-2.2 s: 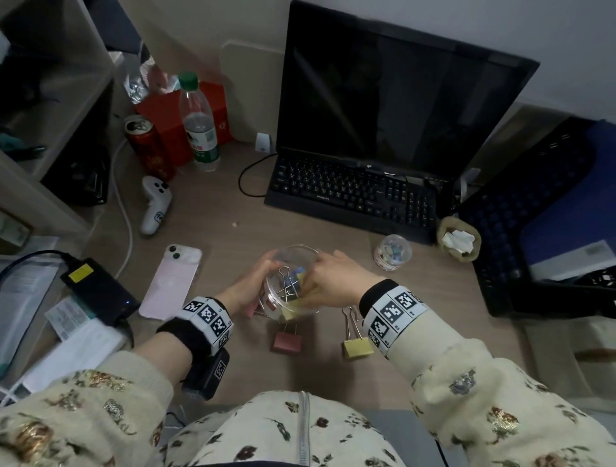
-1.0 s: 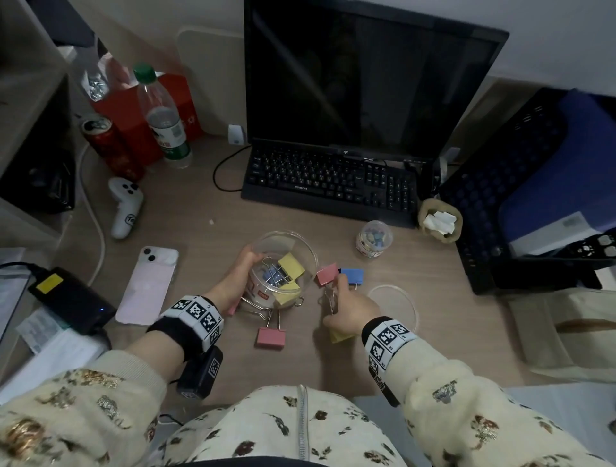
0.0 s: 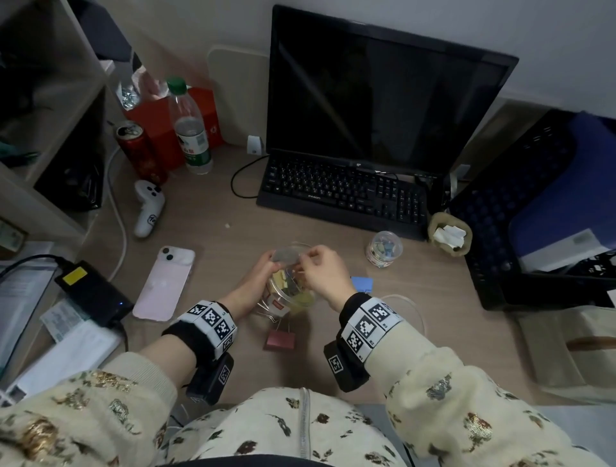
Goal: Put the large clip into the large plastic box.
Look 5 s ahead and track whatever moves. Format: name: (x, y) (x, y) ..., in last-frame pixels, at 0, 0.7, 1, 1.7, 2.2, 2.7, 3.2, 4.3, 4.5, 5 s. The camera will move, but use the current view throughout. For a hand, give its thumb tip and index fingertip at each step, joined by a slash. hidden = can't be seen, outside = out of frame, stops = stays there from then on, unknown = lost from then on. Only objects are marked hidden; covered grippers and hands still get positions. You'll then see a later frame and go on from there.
large clear plastic box: (287, 283) (271, 269) (250, 261) (259, 263) (275, 265) (288, 276) (286, 277) (280, 277) (286, 277) (279, 281)
large yellow binder clip: (282, 278) (280, 263) (261, 254) (270, 257) (286, 258) hidden hidden hidden hidden hidden
large pink binder clip: (280, 340) (280, 340) (280, 340) (279, 329) (334, 251) (284, 276) (278, 296) (269, 293) (274, 295) (273, 298)
large pink binder clip: (337, 281) (337, 281) (337, 281) (337, 281) (337, 281) (337, 281) hidden (341, 271) (347, 222) (284, 266)
left hand: (283, 261)/(291, 252) (250, 251)/(270, 268) (222, 249)/(244, 258) (233, 252)/(252, 265) (253, 250)/(278, 263) (276, 257)/(287, 262) (280, 260)/(287, 252) (262, 260)/(268, 267) (272, 261)/(274, 272) (284, 262)/(286, 258)
right hand: (297, 253)/(297, 258) (308, 253)/(313, 246) (301, 308)/(287, 291) (315, 315)/(306, 312) (346, 235)/(354, 245) (299, 236)/(302, 253) (285, 262)/(295, 254) (333, 280)/(340, 266) (334, 230)/(341, 215) (288, 266)/(277, 257)

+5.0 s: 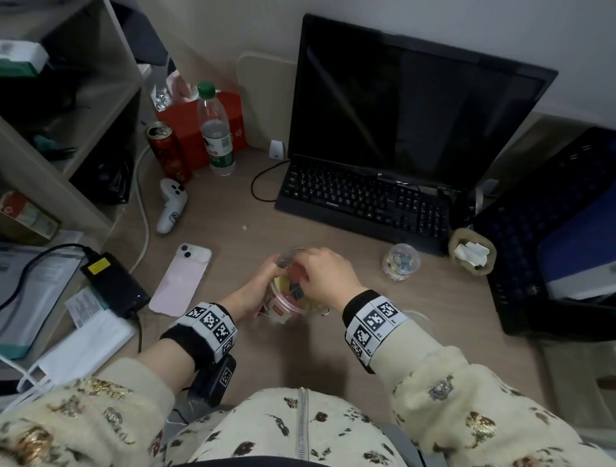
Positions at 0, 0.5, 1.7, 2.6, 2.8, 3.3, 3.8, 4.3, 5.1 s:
large clear plastic box: (291, 287) (274, 293) (239, 273) (271, 285) (282, 297) (283, 287) (291, 294) (293, 295) (301, 291)
large pink binder clip: (283, 303) (265, 312) (227, 291) (257, 302) (268, 313) (271, 305) (276, 311) (281, 312) (288, 308)
large pink binder clip: (296, 272) (277, 284) (237, 256) (271, 271) (285, 282) (288, 271) (291, 279) (295, 278) (302, 276)
large pink binder clip: (253, 309) (253, 309) (253, 309) (315, 267) (298, 249) (268, 283) (274, 290) (277, 291) (285, 287)
large blue binder clip: (371, 299) (371, 299) (371, 299) (371, 299) (371, 299) (371, 299) (371, 299) (371, 304) (365, 264)
left hand: (297, 269)/(299, 265) (269, 272)/(277, 264) (222, 257)/(230, 260) (252, 269)/(263, 271) (271, 277)/(279, 274) (269, 273)/(281, 266) (272, 279)/(283, 267) (277, 280)/(287, 271) (285, 276)/(295, 266)
right hand: (300, 272)/(291, 262) (280, 292)/(275, 275) (286, 305)/(286, 295) (334, 261)/(329, 259) (338, 247)/(333, 226) (300, 274)/(297, 269) (331, 271)/(332, 252) (375, 312)/(374, 299) (362, 248)/(359, 252)

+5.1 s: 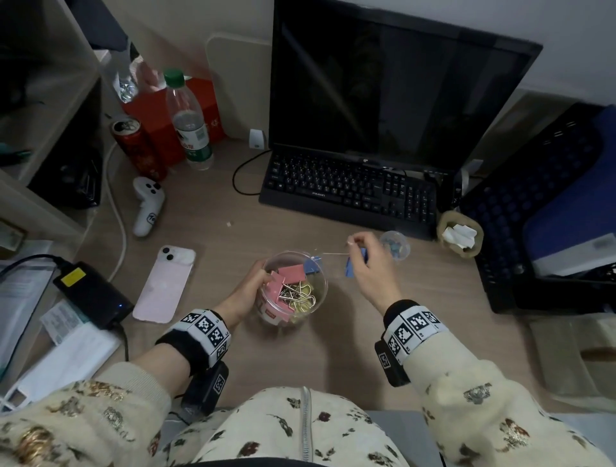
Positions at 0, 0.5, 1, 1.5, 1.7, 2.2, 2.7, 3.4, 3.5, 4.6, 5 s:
large clear plastic box: (292, 288) (288, 288) (288, 291) (287, 288) (284, 286) (258, 267) (265, 271) (302, 288) (303, 289) (296, 292) (311, 288)
large pink binder clip: (279, 307) (276, 304) (274, 307) (273, 304) (270, 302) (244, 281) (251, 286) (286, 299) (287, 301) hidden hidden
large pink binder clip: (292, 273) (290, 274) (294, 275) (291, 272) (289, 269) (257, 250) (265, 254) (296, 270) (297, 272) (292, 274) (298, 271)
large pink binder clip: (274, 286) (273, 287) (277, 289) (273, 287) (269, 286) (241, 267) (248, 271) (285, 287) (285, 290) (281, 297) (288, 291)
large blue binder clip: (356, 260) (300, 300) (300, 310) (296, 308) (293, 305) (272, 275) (279, 278) (315, 297) (316, 300) (311, 309) (325, 299)
large blue binder clip: (312, 265) (312, 265) (312, 265) (312, 265) (312, 265) (312, 265) (320, 282) (373, 256) (368, 256) (303, 279) (321, 273)
left hand: (273, 275)/(284, 263) (276, 276)/(284, 262) (275, 277)/(286, 264) (273, 276)/(283, 264) (275, 274)/(280, 258) (239, 256)/(245, 256) (246, 263)/(254, 270) (285, 282)/(281, 267) (289, 281)/(281, 267) (279, 294)/(282, 262) (312, 312)/(294, 251)
right hand: (351, 241)/(349, 244) (299, 272)/(302, 270) (317, 305)/(311, 288) (308, 289)/(305, 287) (306, 290)/(293, 287) (315, 290)/(319, 256) (313, 297)/(320, 277) (361, 252)/(365, 248) (356, 246)/(357, 246) (314, 311)/(308, 277) (365, 276)/(380, 261)

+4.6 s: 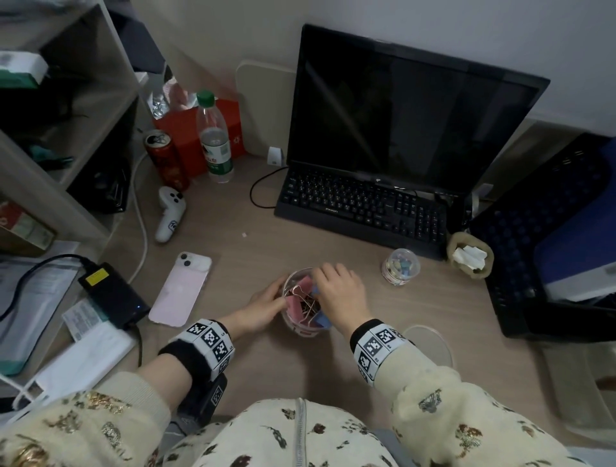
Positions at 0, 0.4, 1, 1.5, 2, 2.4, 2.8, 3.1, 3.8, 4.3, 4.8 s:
large clear plastic box: (307, 303) (322, 299) (324, 296) (325, 295) (324, 296) (323, 296) (322, 297) (323, 296) (321, 297) (321, 292) (323, 289)
round clear plastic lid: (427, 350) (427, 350) (384, 331) (381, 328) (388, 289) (342, 286) (324, 289) (324, 291) (323, 289) stops
large pink binder clip: (293, 307) (300, 302) (304, 298) (305, 298) (306, 298) (304, 297) hidden hidden hidden hidden hidden
large blue binder clip: (322, 320) (334, 311) (338, 307) (339, 308) (340, 308) (338, 308) hidden hidden hidden hidden hidden
large blue binder clip: (316, 290) (334, 284) (340, 279) (339, 280) (338, 281) (337, 283) hidden hidden hidden hidden hidden
left hand: (291, 304)/(294, 274) (323, 323)/(307, 263) (327, 319)/(314, 261) (326, 318)/(311, 259) (330, 319)/(302, 257) (327, 312)/(310, 266) (314, 285)/(317, 276) (305, 289)/(307, 279) (304, 280)/(303, 282) (311, 275)/(302, 282) (311, 269)/(302, 281)
right hand: (324, 323)/(319, 289) (375, 291)/(390, 277) (348, 351)/(356, 302) (358, 347)/(368, 296) (390, 283)/(389, 260) (355, 267)/(363, 258) (340, 276)/(351, 269) (338, 276)/(346, 273) (311, 290)/(331, 250) (293, 314)/(314, 257) (292, 302)/(321, 258)

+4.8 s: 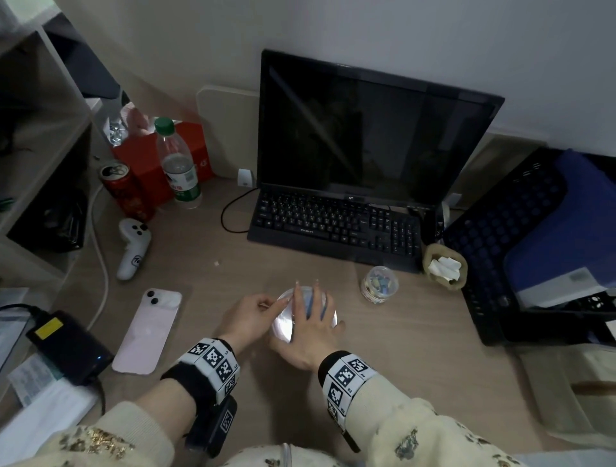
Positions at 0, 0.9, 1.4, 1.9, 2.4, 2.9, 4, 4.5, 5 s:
large clear plastic box: (301, 318) (299, 320) (298, 322) (297, 322) (297, 322) (300, 325) (297, 321) (308, 289) (315, 264)
round clear plastic lid: (303, 314) (300, 317) (299, 319) (298, 319) (298, 320) (301, 322) (298, 318) (308, 285) (316, 260)
left hand: (288, 297)/(280, 310) (271, 314)/(277, 305) (298, 363)/(297, 296) (295, 362)/(296, 294) (296, 363)/(297, 295) (297, 366)/(297, 295) (300, 361)/(297, 292) (314, 327)/(305, 260) (318, 296)/(293, 231)
right hand: (269, 335)/(297, 285) (284, 355)/(291, 289) (292, 361)/(284, 292) (282, 363)/(283, 292) (287, 361)/(282, 292) (286, 300)/(321, 281) (286, 357)/(285, 286) (300, 322)/(293, 258) (349, 258)/(376, 248)

